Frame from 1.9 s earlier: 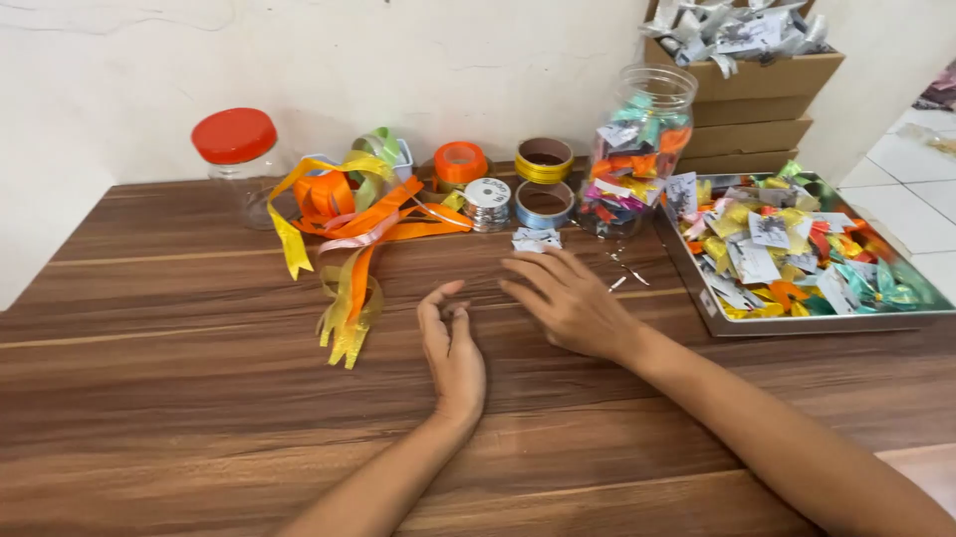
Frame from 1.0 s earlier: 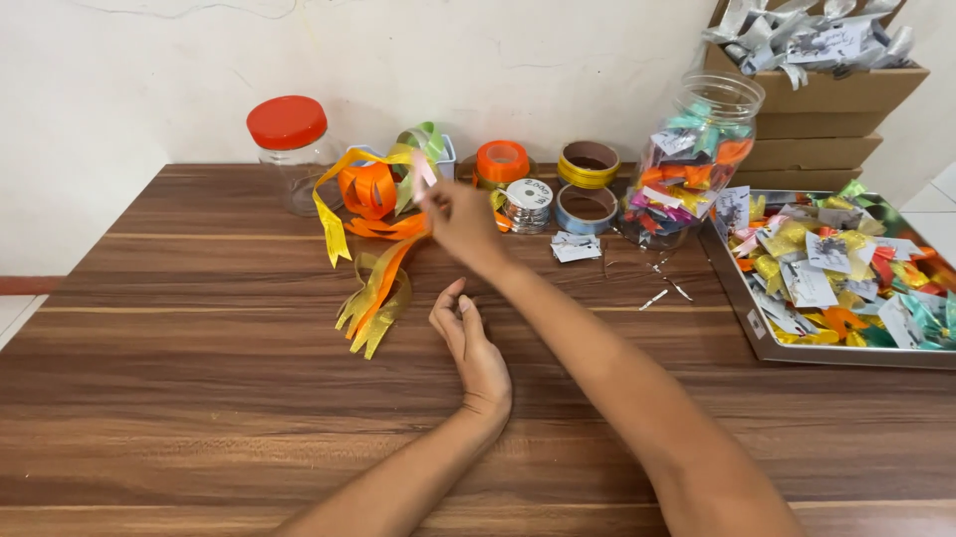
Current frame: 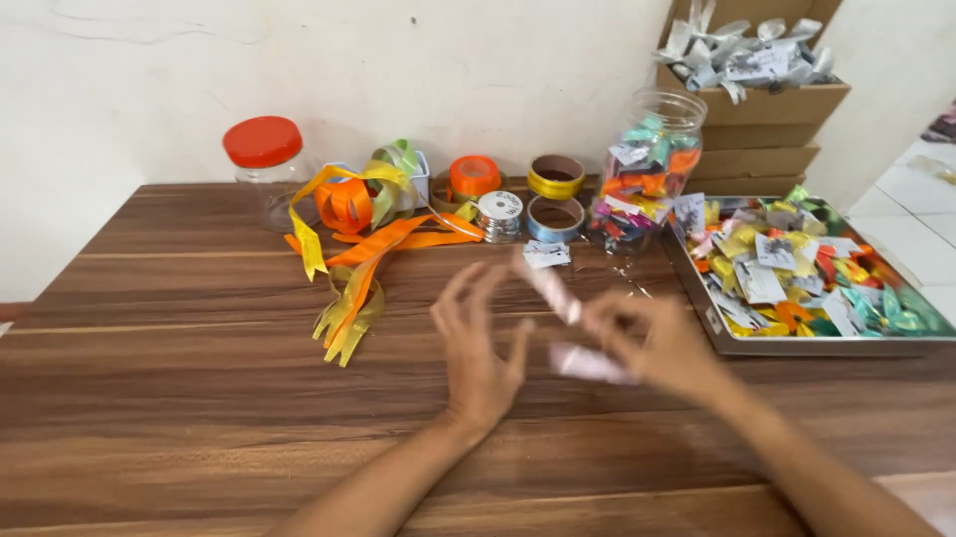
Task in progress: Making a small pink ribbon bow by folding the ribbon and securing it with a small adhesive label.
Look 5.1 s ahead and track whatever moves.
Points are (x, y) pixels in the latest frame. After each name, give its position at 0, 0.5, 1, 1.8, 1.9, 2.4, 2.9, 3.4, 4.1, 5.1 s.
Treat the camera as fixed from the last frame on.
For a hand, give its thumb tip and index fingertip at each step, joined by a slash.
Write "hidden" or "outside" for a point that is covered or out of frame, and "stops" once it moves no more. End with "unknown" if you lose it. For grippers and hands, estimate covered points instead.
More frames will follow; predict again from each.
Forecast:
pink ribbon: (572, 316) (552, 345) (570, 352) (575, 338) (588, 344) (582, 349) (553, 325) (564, 323) stops
left hand: (531, 325)/(505, 270) (511, 336)/(534, 296) (561, 356)/(571, 351) (568, 357)/(571, 353) (572, 368)/(582, 362) (583, 369)/(586, 363) (553, 339)/(567, 349) (555, 341)/(554, 340) (563, 346)/(564, 341) (563, 350)/(564, 352)
right hand: (583, 326)/(581, 325) (573, 371)/(568, 385) (577, 355)/(579, 348) (580, 339)/(591, 289) (579, 341)/(588, 292) (593, 336)/(584, 308) (566, 370)/(568, 349) (569, 362)/(557, 339) (572, 349)/(569, 342) (580, 347)/(589, 288)

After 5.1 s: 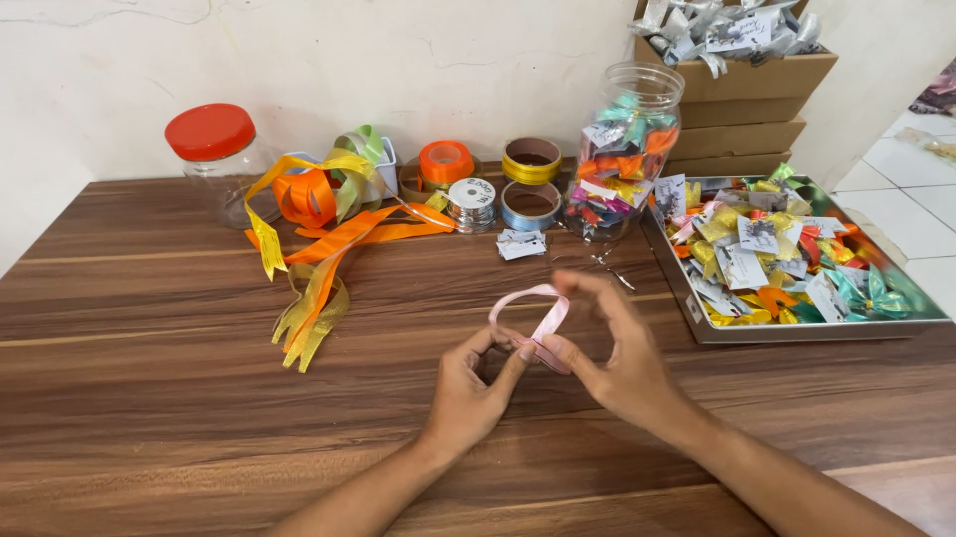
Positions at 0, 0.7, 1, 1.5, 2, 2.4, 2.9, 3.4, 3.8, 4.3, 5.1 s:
pink ribbon: (533, 325) (534, 342) (537, 343) (532, 343) (527, 339) (537, 345) (537, 351) (533, 347) (534, 343) (525, 335) (542, 337)
right hand: (546, 345)/(556, 281) (555, 340)/(536, 321) (535, 361)/(536, 347) (545, 347)/(559, 337) (558, 353)/(549, 307) (561, 340)/(544, 309) (557, 345)/(544, 308) (558, 356)/(546, 320) (570, 353)/(551, 310) (556, 362)/(550, 282) (551, 344)/(558, 278)

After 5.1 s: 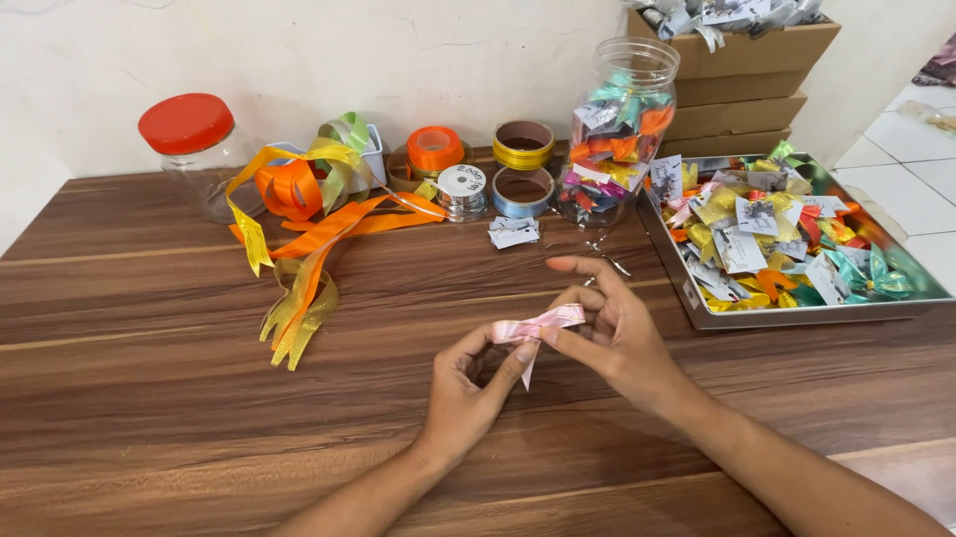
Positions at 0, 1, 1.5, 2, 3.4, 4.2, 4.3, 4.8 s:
left hand: (531, 350)/(536, 332) (534, 354)/(520, 343) (521, 343)/(519, 340) (517, 339)/(512, 334) (527, 349)/(520, 337) (531, 339)/(520, 327) (528, 341)/(517, 328) (522, 331)/(513, 319)
right hand: (542, 337)/(548, 268) (535, 350)/(533, 276) (537, 344)/(537, 282) (535, 348)/(554, 264) (537, 339)/(542, 290) (551, 343)/(551, 288) (556, 343)/(551, 285) (544, 335)/(569, 290)

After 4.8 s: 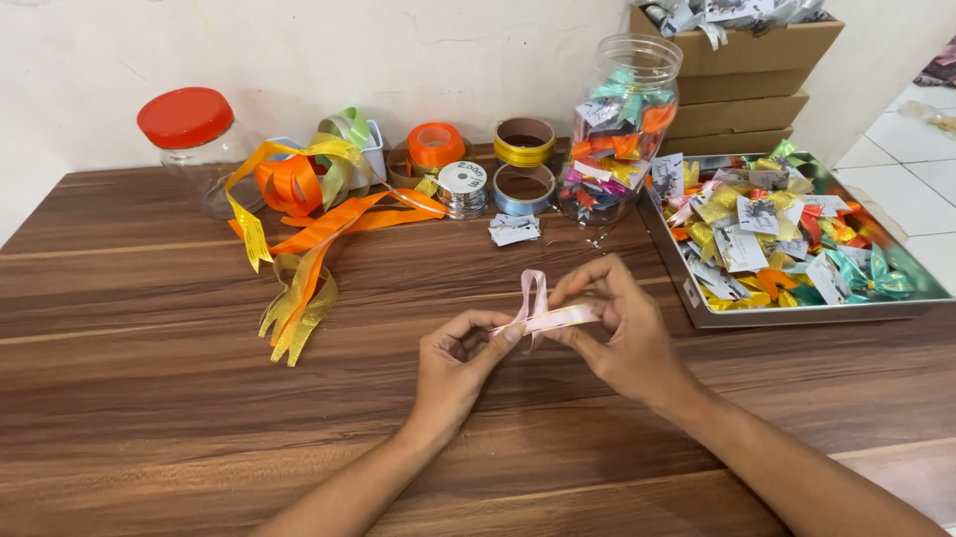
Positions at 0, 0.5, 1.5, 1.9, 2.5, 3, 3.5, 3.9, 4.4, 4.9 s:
pink ribbon: (536, 315) (538, 321) (539, 324) (551, 316) (537, 325) (521, 330) (530, 340) (527, 329) (529, 337) (531, 339)
left hand: (524, 328)/(515, 316) (537, 338)/(525, 328) (546, 353)/(534, 349) (533, 339)/(523, 327) (538, 351)/(523, 345) (502, 327)/(493, 322) (527, 334)/(515, 325) (521, 334)/(509, 325) (521, 335)/(510, 325) (524, 340)/(512, 335)
right hand: (546, 332)/(572, 287) (539, 337)/(564, 273) (536, 340)/(550, 265) (553, 308)/(571, 257) (549, 326)/(566, 287) (536, 333)/(528, 319) (551, 313)/(541, 316) (535, 347)/(548, 270) (551, 324)/(550, 267) (554, 309)/(542, 294)

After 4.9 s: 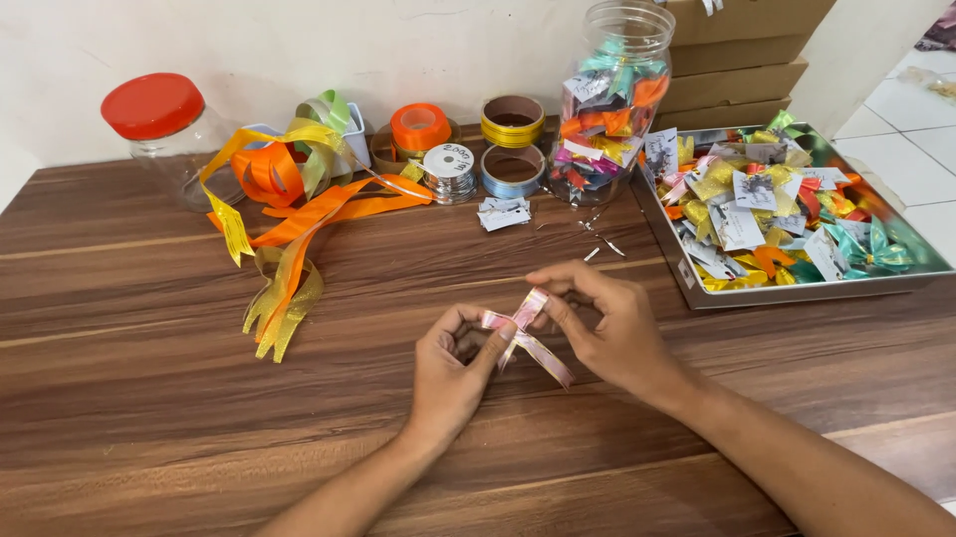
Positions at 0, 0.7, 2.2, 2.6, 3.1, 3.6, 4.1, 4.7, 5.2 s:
left hand: (513, 328)/(501, 322) (523, 333)/(505, 313) (517, 324)/(512, 318) (516, 321)/(512, 318) (512, 323)/(508, 324) (517, 325)/(516, 323) (509, 318)/(524, 317) (514, 334)/(516, 317) (535, 344)/(526, 327)
right hand: (543, 296)/(529, 280) (526, 326)/(528, 262) (536, 305)/(535, 259) (524, 323)/(523, 263) (525, 333)/(528, 259) (530, 330)/(539, 249) (526, 331)/(533, 246) (528, 340)/(540, 242) (535, 336)/(544, 244)

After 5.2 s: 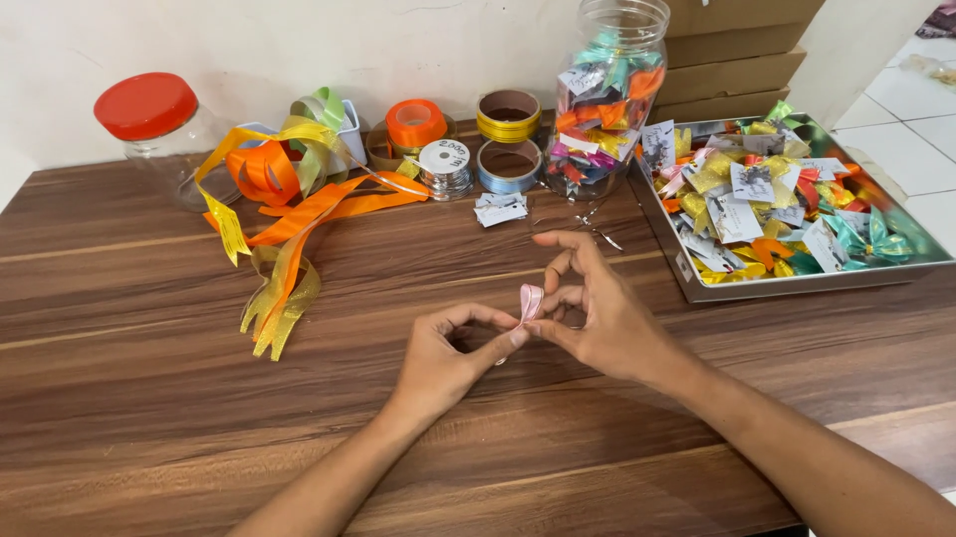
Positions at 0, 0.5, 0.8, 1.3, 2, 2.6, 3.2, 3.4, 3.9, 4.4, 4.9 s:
pink ribbon: (526, 316) (518, 328) (526, 323) (528, 316) (528, 328) (529, 303) (522, 308) (516, 310) (512, 309) stops
left hand: (531, 340)/(522, 323) (520, 330)/(514, 303) (524, 331)/(497, 316) (530, 334)/(525, 328) (514, 347)/(510, 333) (528, 328)/(511, 305) (525, 336)/(521, 319) (524, 332)/(514, 320) (509, 325)/(508, 311) (497, 317)/(499, 310) (503, 322)/(505, 314)
right hand: (532, 332)/(540, 240) (529, 333)/(536, 246) (525, 331)/(521, 254) (527, 324)/(536, 245) (532, 332)/(532, 252) (535, 307)/(555, 241) (527, 314)/(547, 262) (522, 316)/(543, 270) (523, 320)/(538, 278) (514, 329)/(524, 277) (516, 326)/(533, 275)

